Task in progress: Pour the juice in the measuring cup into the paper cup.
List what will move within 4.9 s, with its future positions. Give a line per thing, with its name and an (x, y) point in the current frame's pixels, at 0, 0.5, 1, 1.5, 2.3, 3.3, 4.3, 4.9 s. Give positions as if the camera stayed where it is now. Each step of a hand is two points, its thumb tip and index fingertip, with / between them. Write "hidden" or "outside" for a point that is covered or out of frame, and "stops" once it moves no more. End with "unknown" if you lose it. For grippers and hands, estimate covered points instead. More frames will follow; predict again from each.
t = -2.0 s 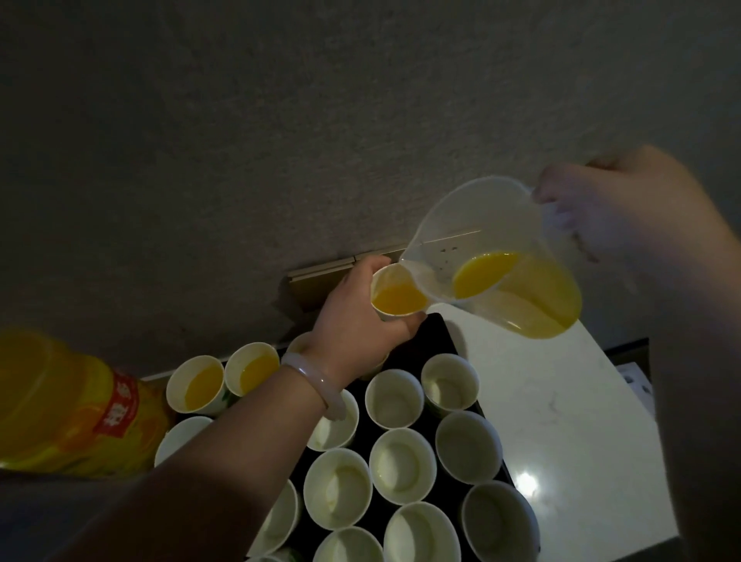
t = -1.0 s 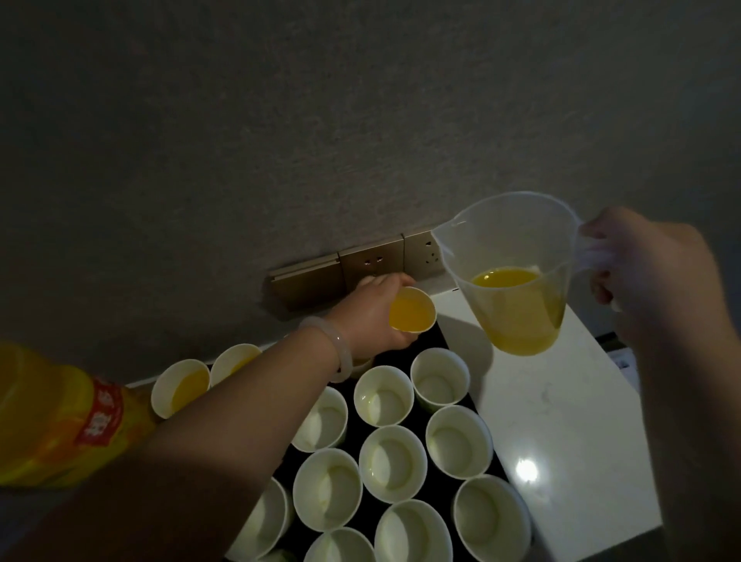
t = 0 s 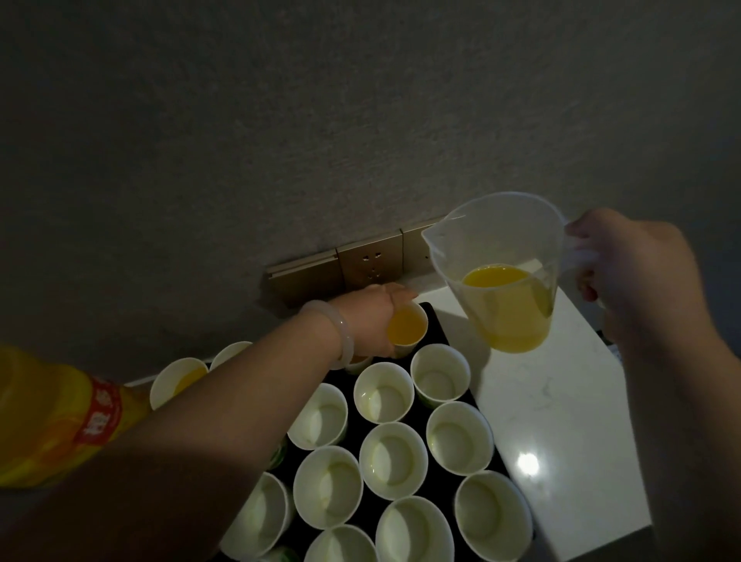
clear plastic measuring cup: (500, 271) (511, 275) (513, 282) (511, 274) (479, 255) (463, 254) (453, 251) (456, 249)
white paper cup: (440, 374) (440, 374) (444, 374) (444, 344) (372, 279) (371, 294) stops
left hand: (399, 352)/(414, 289) (425, 395)/(449, 318) (437, 393)/(455, 328) (452, 369)/(444, 298) (395, 305)/(365, 243) (390, 320)/(367, 256) (397, 321)/(369, 254) (399, 323)/(369, 259)
right hand: (573, 216)/(566, 231) (584, 228)/(579, 251) (585, 230)/(580, 243) (587, 220)/(582, 236) (558, 195)/(558, 216) (469, 168)/(500, 204) (447, 163)/(508, 191) (451, 161)/(515, 184)

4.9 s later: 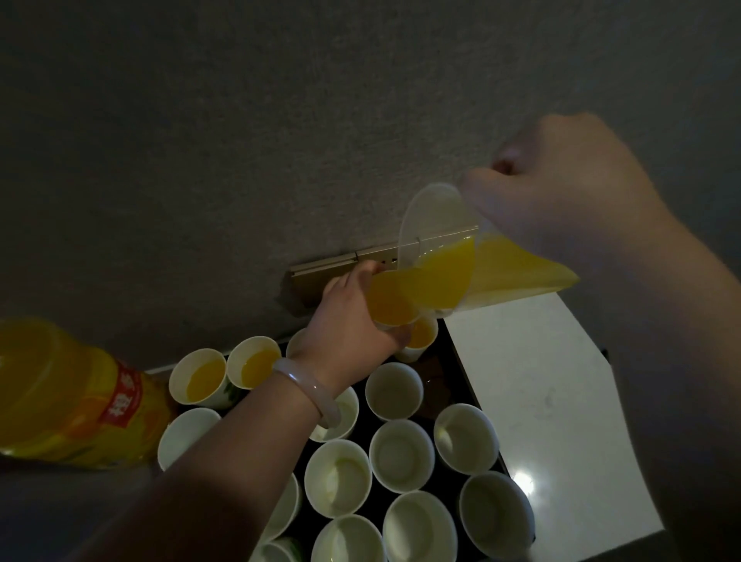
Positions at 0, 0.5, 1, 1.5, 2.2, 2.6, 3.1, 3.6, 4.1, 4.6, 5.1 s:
clear plastic measuring cup: (477, 255) (478, 252) (487, 253) (522, 261) (534, 271) (525, 277) (522, 282) (516, 286) (508, 281) (507, 286) (498, 277)
white paper cup: (391, 298) (393, 298) (392, 296) (419, 309) (457, 359) (454, 366) (448, 377) (438, 374) stops
white paper cup: (394, 392) (394, 392) (394, 392) (394, 392) (394, 392) (394, 392) (394, 392) (394, 392) (394, 392) (400, 393) (390, 355)
left hand: (415, 323)/(388, 263) (418, 323)/(390, 266) (417, 316)/(387, 262) (446, 333)/(414, 267) (466, 386)/(466, 314) (457, 387)/(475, 326) (439, 392)/(474, 343) (429, 358)/(431, 310) (422, 400)/(379, 363) (420, 398)/(382, 359) (403, 365)/(385, 320)
right hand: (476, 176)/(534, 199) (478, 170)/(538, 197) (529, 182)/(545, 213) (621, 192)/(621, 210) (630, 232)/(621, 252) (615, 238)/(604, 254) (609, 249)/(602, 264) (604, 253)/(600, 274) (597, 250)/(591, 270) (594, 243)/(595, 255) (582, 235)/(584, 259)

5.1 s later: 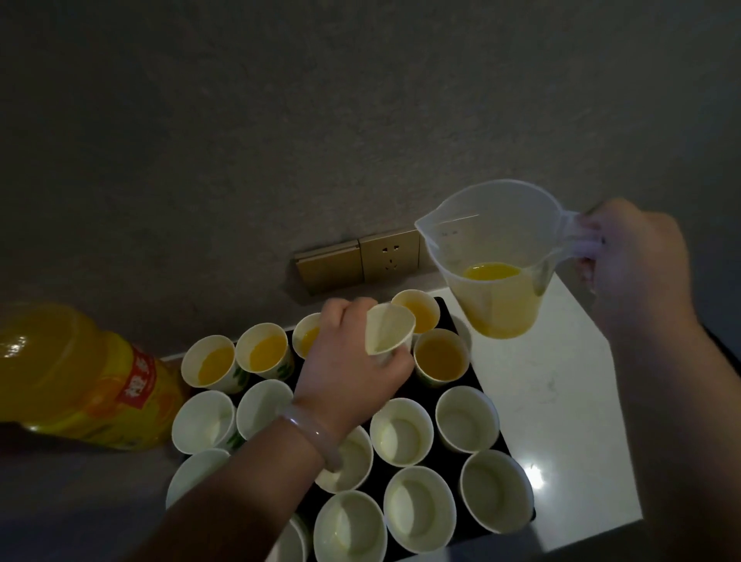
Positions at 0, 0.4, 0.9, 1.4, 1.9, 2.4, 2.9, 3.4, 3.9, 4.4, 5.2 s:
clear plastic measuring cup: (494, 257) (452, 264) (426, 258) (414, 259) (405, 260) (406, 262) (411, 260) (412, 260) (423, 254) (469, 256) (462, 261)
white paper cup: (387, 330) (352, 304) (334, 300) (342, 303) (345, 305) (346, 309) (352, 309) (352, 310) (352, 309) (371, 317) (391, 356)
left hand: (403, 345)/(385, 303) (386, 326)/(358, 271) (378, 325)/(342, 259) (378, 328)/(343, 264) (386, 331)/(355, 278) (381, 333)/(354, 274) (383, 332)/(356, 273) (384, 329)/(356, 273) (388, 324)/(360, 271) (397, 331)/(365, 271) (411, 374)/(390, 314)
right hand: (576, 213)/(577, 236) (523, 203)/(517, 232) (450, 190)/(481, 210) (418, 189)/(473, 201) (401, 194)/(458, 204) (399, 193)/(455, 207) (402, 193)/(463, 197) (403, 192)/(464, 199) (451, 186)/(480, 212) (544, 199)/(535, 216) (546, 206)/(540, 228)

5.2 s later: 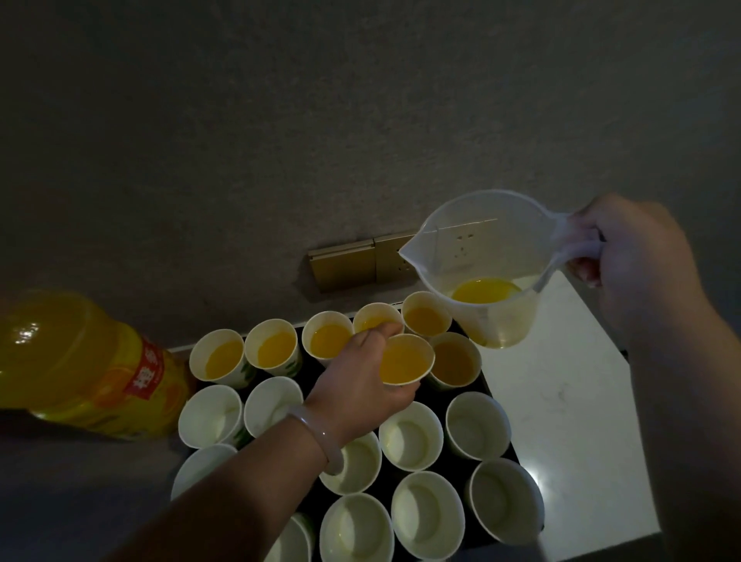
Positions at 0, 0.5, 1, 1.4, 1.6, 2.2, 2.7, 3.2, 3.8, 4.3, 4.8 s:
clear plastic measuring cup: (484, 267) (482, 273) (483, 278) (482, 280) (468, 280) (430, 285) (414, 295) (394, 323) (375, 318) (365, 319) (356, 320)
white paper cup: (405, 359) (406, 368) (402, 373) (394, 378) stops
white paper cup: (346, 402) (346, 402) (346, 402) (346, 402) (346, 402) (336, 398) (320, 387) (310, 373) (308, 370) (312, 366) (306, 369)
left hand: (424, 379)/(404, 316) (421, 382)/(416, 322) (411, 396)/(418, 334) (396, 380)/(403, 321) (360, 372)/(350, 317) (365, 408)/(327, 364) (353, 397)/(316, 344) (345, 383)/(319, 329) (349, 378)/(326, 321) (350, 378)/(326, 315) (348, 375)/(319, 312)
right hand: (575, 214)/(568, 236) (566, 220)/(563, 242) (563, 227)/(562, 252) (573, 232)/(567, 253) (557, 226)/(559, 251) (518, 230)/(519, 249) (489, 231)/(502, 259) (408, 246)/(453, 273) (351, 227)/(414, 249) (333, 230)/(398, 258) (314, 229)/(395, 253)

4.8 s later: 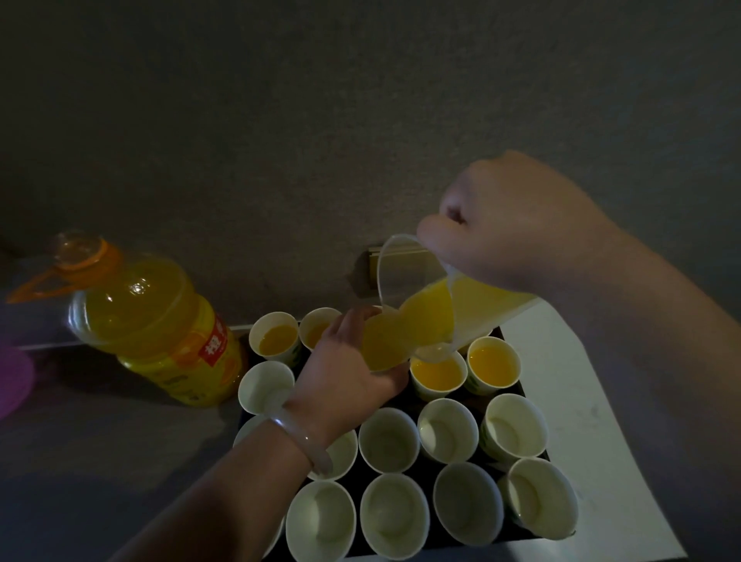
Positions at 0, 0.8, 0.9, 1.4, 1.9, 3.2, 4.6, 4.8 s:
clear plastic measuring cup: (446, 297) (437, 290) (436, 290) (457, 285) (494, 266) (479, 274) (433, 285) (428, 285)
white paper cup: (384, 341) (386, 340) (385, 341) (382, 338) (388, 344) (390, 377) (380, 381) (380, 381)
white paper cup: (310, 380) (310, 380) (310, 380) (310, 380) (310, 380) (310, 380) (331, 378) (331, 377)
left hand: (408, 357)/(384, 300) (406, 358)/(384, 302) (406, 359)/(382, 304) (404, 353)/(383, 307) (412, 361)/(392, 311) (406, 396)/(391, 339) (350, 393)/(324, 351) (347, 392)/(321, 339)
right hand: (418, 217)/(487, 243) (424, 227)/(486, 240) (424, 232)/(487, 242) (469, 225)/(511, 241) (572, 214)/(564, 230) (565, 231)/(555, 252) (515, 242)/(487, 249) (505, 242)/(483, 248)

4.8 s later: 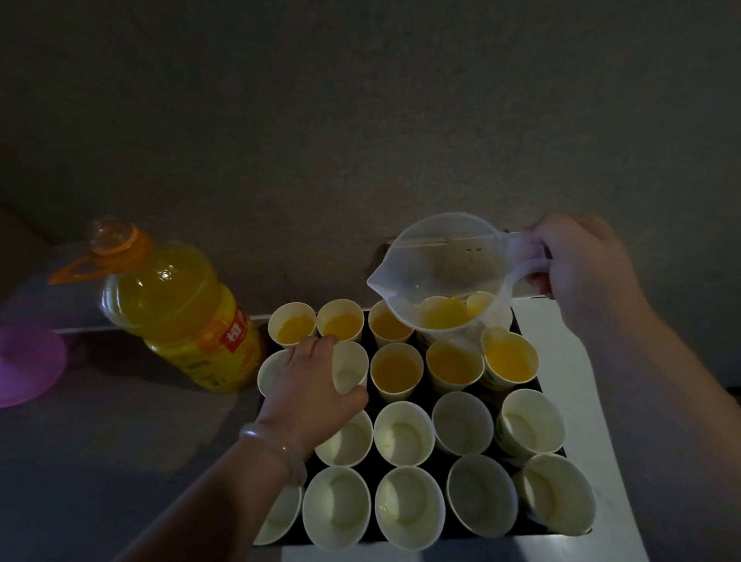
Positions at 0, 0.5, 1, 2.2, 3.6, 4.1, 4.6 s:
clear plastic measuring cup: (448, 276) (438, 279) (416, 309) (355, 298) (349, 247) (356, 250) (365, 259)
white paper cup: (347, 367) (349, 367) (348, 365) (344, 349) stops
left hand: (364, 381)/(338, 329) (365, 383)/(342, 327) (364, 386)/(342, 338) (368, 372)/(322, 302) (363, 366)/(317, 297) (362, 369)/(327, 313) (362, 370)/(320, 300)
right hand: (528, 233)/(505, 239) (519, 236)/(496, 250) (460, 255)/(473, 290) (349, 277)/(400, 274) (348, 282)/(392, 294) (365, 290)/(402, 301) (373, 292)/(413, 306)

